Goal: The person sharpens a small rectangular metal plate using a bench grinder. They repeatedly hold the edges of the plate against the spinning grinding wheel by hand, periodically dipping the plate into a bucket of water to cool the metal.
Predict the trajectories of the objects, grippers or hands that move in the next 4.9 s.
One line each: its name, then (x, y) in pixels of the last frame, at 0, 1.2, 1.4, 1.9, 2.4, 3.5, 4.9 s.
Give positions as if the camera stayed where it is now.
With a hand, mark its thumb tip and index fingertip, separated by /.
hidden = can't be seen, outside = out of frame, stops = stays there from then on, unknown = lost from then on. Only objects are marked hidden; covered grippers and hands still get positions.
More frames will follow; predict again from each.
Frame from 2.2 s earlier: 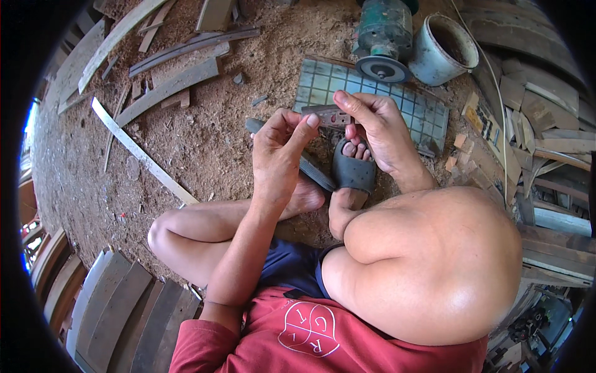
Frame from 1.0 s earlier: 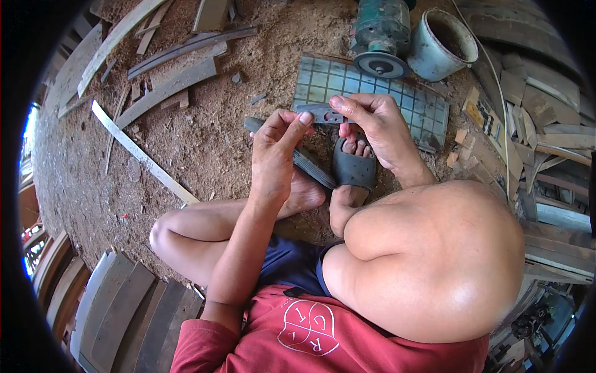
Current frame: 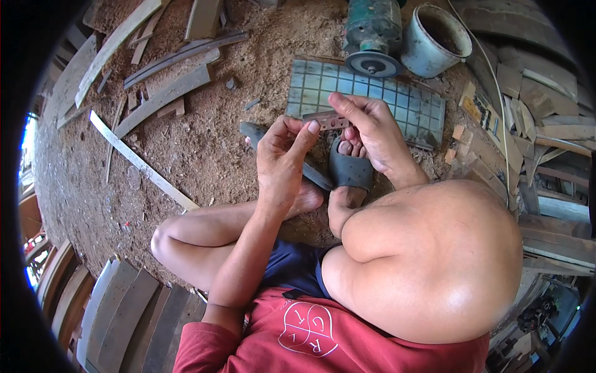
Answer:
small slotted rectangular metal plate: (329, 120) (436, 35) (431, 74) (347, 84) (341, 79) (340, 77) (345, 78)
left hand: (313, 125)/(311, 132) (347, 128)/(349, 123) (366, 113)/(365, 101) (331, 86)/(322, 80) (325, 81)/(317, 78) (324, 79)/(316, 77) (328, 77)/(320, 74)
right hand: (330, 100)/(341, 125) (443, 37)/(445, 35) (445, 73)/(439, 66) (358, 89)/(358, 91) (358, 82)/(359, 82) stops

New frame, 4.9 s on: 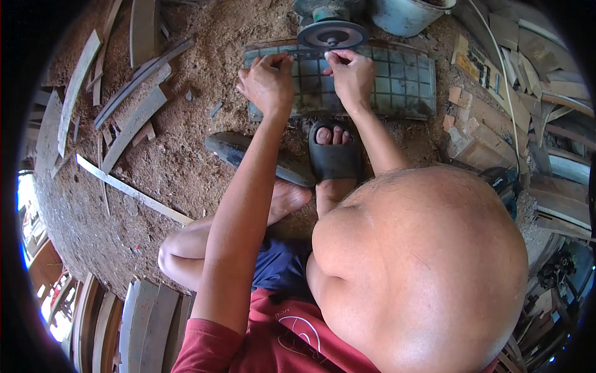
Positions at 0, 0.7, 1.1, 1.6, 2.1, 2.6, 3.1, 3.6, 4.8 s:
small slotted rectangular metal plate: (310, 55) (314, 55) (317, 55) (319, 54) (320, 54) (321, 53) (324, 53) (327, 53) (334, 53)
left hand: (291, 59)/(282, 57) (295, 58)/(286, 56) (298, 57)/(288, 56) (298, 58)/(292, 56) (300, 57)/(292, 55) (303, 57)/(295, 55) (306, 57)/(298, 54) (306, 58)/(300, 55) (315, 57)/(308, 55)
right hand: (330, 54)/(331, 57) (333, 53)/(334, 55) (336, 53)/(336, 55) (339, 53)/(339, 55) (340, 53)/(340, 55) (341, 54)/(341, 57) (344, 54)/(345, 55) (345, 54)/(346, 55) (355, 54)/(354, 55)

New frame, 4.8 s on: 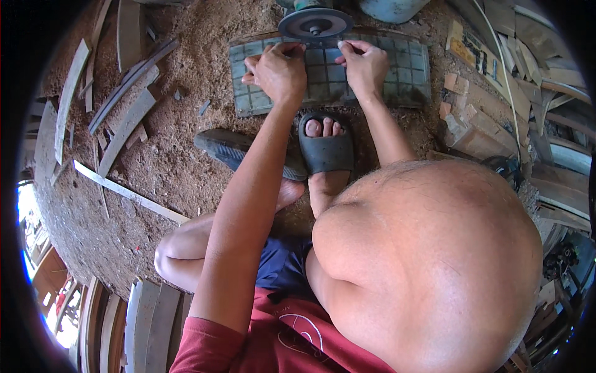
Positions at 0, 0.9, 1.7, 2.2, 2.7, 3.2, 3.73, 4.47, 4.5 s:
small slotted rectangular metal plate: (321, 43) (327, 42) (333, 42) (338, 42) (343, 43) (369, 55) (383, 67) (355, 95) (354, 95)
left hand: (302, 48)/(295, 46) (310, 47)/(300, 45) (312, 48)/(306, 46) (321, 46)/(311, 45) (322, 45)/(317, 46) (353, 56)/(348, 53) (363, 110)/(359, 100) (335, 141)/(328, 136) (334, 142)/(327, 137)
right hand: (343, 42)/(342, 44) (347, 42)/(346, 45) (353, 42)/(352, 45) (358, 43)/(356, 46) (362, 42)/(361, 44) (388, 54)/(388, 53) (397, 37)/(387, 23) (377, 57)/(369, 33) (376, 57)/(368, 34)

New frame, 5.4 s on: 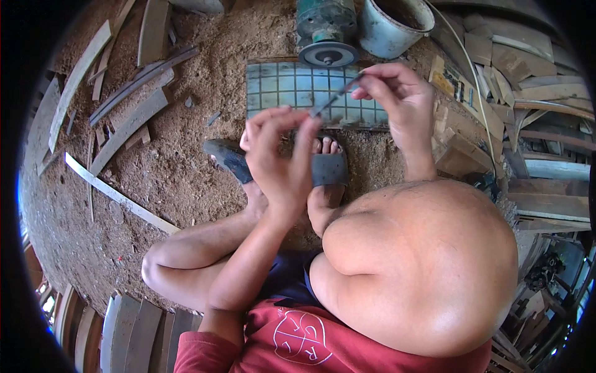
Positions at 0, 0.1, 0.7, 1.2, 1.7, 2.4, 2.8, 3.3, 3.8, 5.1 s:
small slotted rectangular metal plate: (337, 95) (311, 87) (297, 76) (296, 75) (298, 73) (303, 73) (305, 73) (309, 73) (313, 73) (323, 74)
left hand: (311, 124)/(304, 116) (289, 102)/(281, 101) (281, 81)/(274, 78) (280, 81)/(272, 78) (282, 80)/(274, 76) (285, 75)/(277, 72) (288, 74)/(280, 71) (291, 74)/(284, 71) (294, 73)/(287, 70) (307, 74)/(299, 70)
right hand: (367, 80)/(363, 70) (337, 84)/(336, 82) (315, 75)/(315, 78) (314, 72)/(313, 76) (315, 72)/(314, 74) (320, 71)/(318, 75) (323, 72)/(322, 75) (326, 72)/(324, 76) (329, 73)/(327, 76) (340, 73)/(338, 76)

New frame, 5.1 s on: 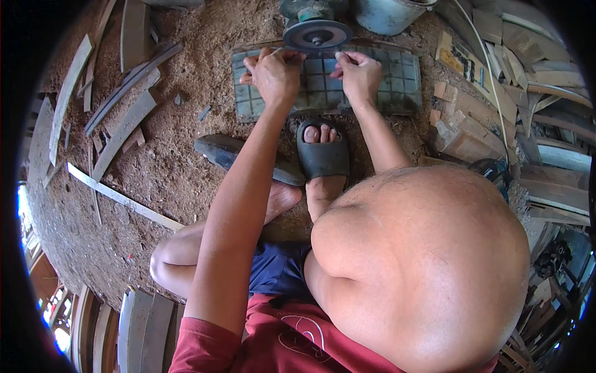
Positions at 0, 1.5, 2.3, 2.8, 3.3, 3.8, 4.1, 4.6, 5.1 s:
small slotted rectangular metal plate: (320, 55) (334, 54) (361, 64) (377, 19) outside (153, 115) (152, 158) (152, 152) (143, 154)
left hand: (303, 56)/(294, 53) (318, 56)/(309, 54) (344, 61)/(339, 60) (327, 113)/(329, 98) (279, 132)/(277, 116) (155, 156)/(168, 129) (164, 168)/(173, 153) (143, 171)/(160, 160) (141, 175)/(150, 174)
right hand: (339, 53)/(338, 56) (352, 53)/(351, 57) (376, 72)/(382, 72) outside outside (143, 81)/(157, 74) (134, 164)/(146, 140) (151, 145)/(162, 120) (128, 120)/(146, 115)

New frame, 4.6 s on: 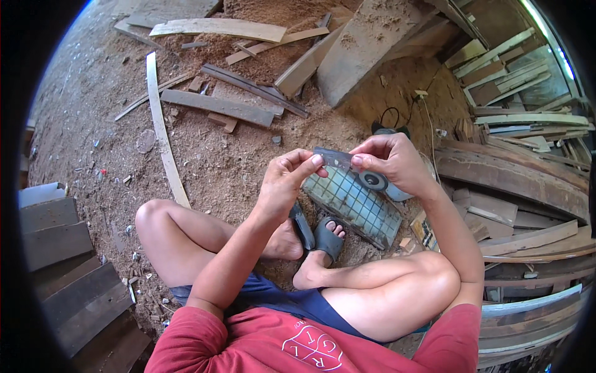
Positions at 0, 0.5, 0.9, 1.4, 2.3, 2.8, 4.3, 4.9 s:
small slotted rectangular metal plate: (335, 159) (335, 156) (335, 161) (335, 161) (341, 186) (340, 190) stops
left hand: (320, 158)/(323, 164) (322, 159)/(320, 163) (326, 166)/(323, 170) (323, 164)/(322, 170) (337, 193)/(335, 200) (329, 194)/(326, 198) unknown
right hand: (355, 162)/(352, 158) (359, 147)/(351, 150) (346, 147)/(348, 156) (345, 148)/(349, 156) (347, 165)/(350, 172) (341, 178)/(346, 188) (348, 186)/(353, 193) (353, 184)/(352, 193)

